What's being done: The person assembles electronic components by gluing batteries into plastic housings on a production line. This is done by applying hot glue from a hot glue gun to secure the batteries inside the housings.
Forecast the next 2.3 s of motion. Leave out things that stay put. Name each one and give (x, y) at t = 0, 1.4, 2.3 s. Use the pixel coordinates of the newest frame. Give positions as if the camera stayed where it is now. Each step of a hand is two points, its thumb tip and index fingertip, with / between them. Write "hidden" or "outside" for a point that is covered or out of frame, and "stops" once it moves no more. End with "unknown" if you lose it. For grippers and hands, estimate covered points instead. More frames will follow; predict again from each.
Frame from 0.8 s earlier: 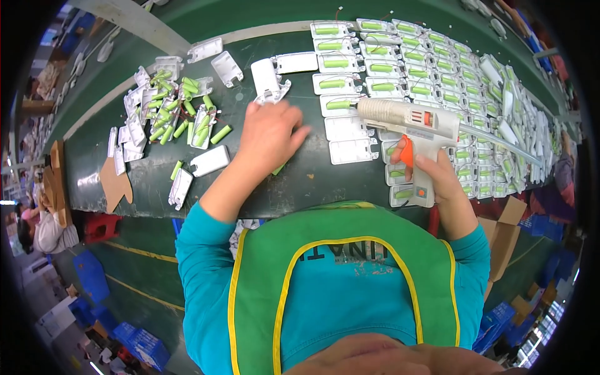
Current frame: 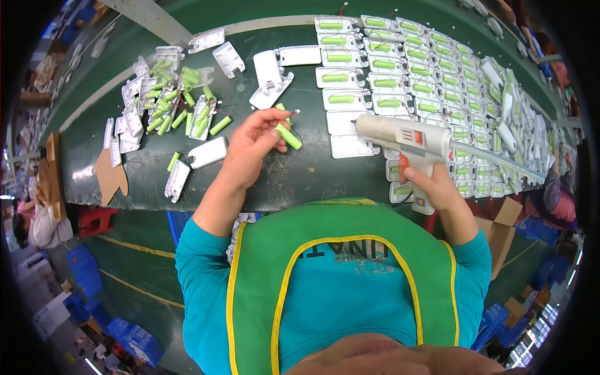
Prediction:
green cylindrical battery: (289, 137) (346, 121) (350, 120)
left hand: (277, 130)/(285, 115) (342, 127)/(343, 117) (346, 125)/(343, 121)

